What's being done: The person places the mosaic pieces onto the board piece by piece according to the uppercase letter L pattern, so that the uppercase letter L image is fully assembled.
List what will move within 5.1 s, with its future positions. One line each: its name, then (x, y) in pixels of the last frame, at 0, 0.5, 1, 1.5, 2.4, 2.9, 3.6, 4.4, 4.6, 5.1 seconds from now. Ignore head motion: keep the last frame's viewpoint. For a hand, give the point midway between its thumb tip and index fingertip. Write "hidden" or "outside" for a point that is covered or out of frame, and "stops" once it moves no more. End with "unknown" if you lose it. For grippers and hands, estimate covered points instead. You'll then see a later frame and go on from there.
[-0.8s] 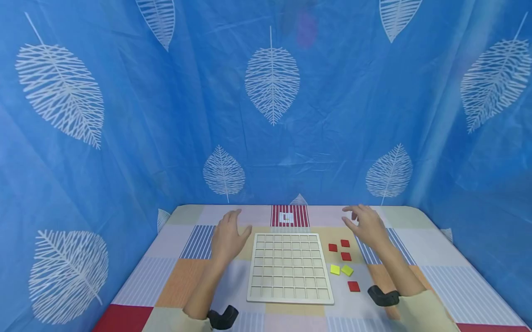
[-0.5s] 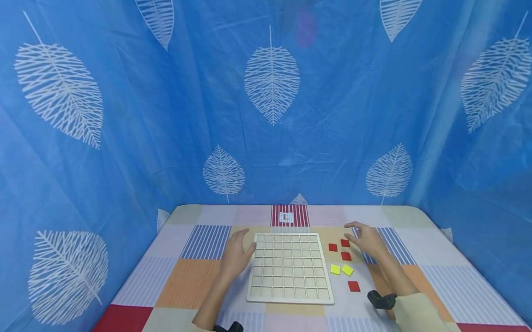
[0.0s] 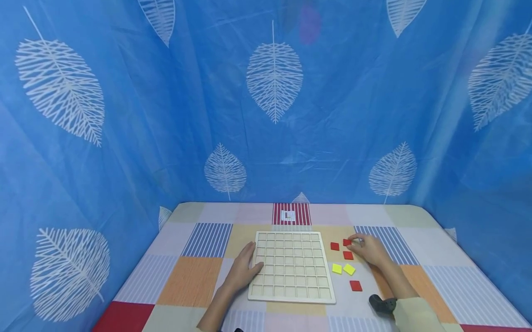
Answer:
red square tile: (347, 243) (324, 226) (285, 235) (280, 243) stops
red square tile: (335, 246) (335, 246) (335, 246) (335, 246) (335, 246) (335, 245) (292, 243) (279, 251) stops
right hand: (351, 245) (327, 230) (287, 237) (281, 244) (326, 236) (338, 246) (296, 245) (282, 252) (281, 252) (304, 247)

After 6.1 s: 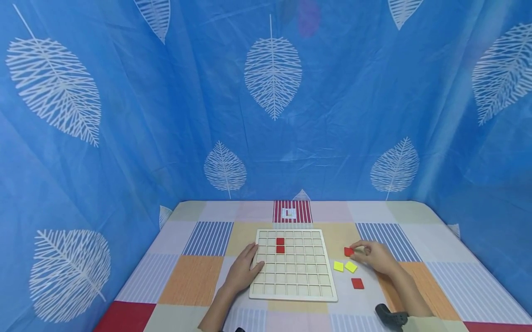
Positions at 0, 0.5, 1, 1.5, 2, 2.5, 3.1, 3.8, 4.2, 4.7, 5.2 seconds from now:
red square tile: (349, 251) (315, 241) (283, 255) stops
red square tile: (357, 283) (357, 283) (357, 283) (357, 283) (357, 283) (357, 283) (357, 283) (356, 283) (331, 271) (299, 259) (281, 267)
right hand: (352, 253) (318, 244) (286, 257) (282, 260) (293, 255) (328, 252) (359, 273) (358, 284) (334, 274) (301, 262) (283, 268)

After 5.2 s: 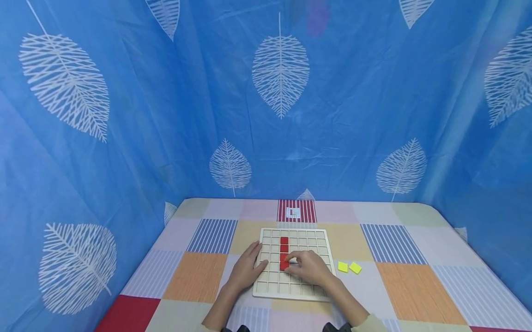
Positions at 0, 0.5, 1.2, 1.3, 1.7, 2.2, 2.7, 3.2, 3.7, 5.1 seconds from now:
yellow square tile: (343, 267) (343, 267) (343, 267) (343, 267) (343, 266) (329, 256) (300, 262) (294, 266) stops
right hand: (286, 267) (285, 268) (328, 257) (335, 257) (345, 268) (332, 259) (302, 265) (297, 268) (304, 266) (356, 268)

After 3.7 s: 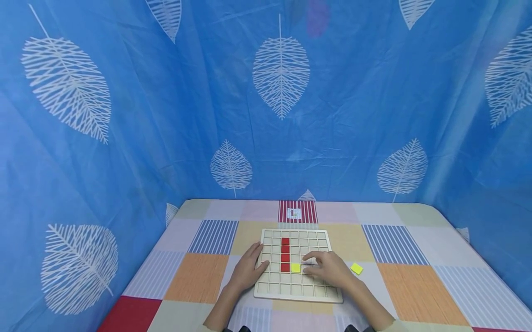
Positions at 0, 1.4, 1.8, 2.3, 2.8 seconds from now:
yellow square tile: (357, 268) (355, 268) (348, 260) (313, 264) (307, 267)
right hand: (305, 267) (357, 269) (350, 263) (315, 268) (309, 271)

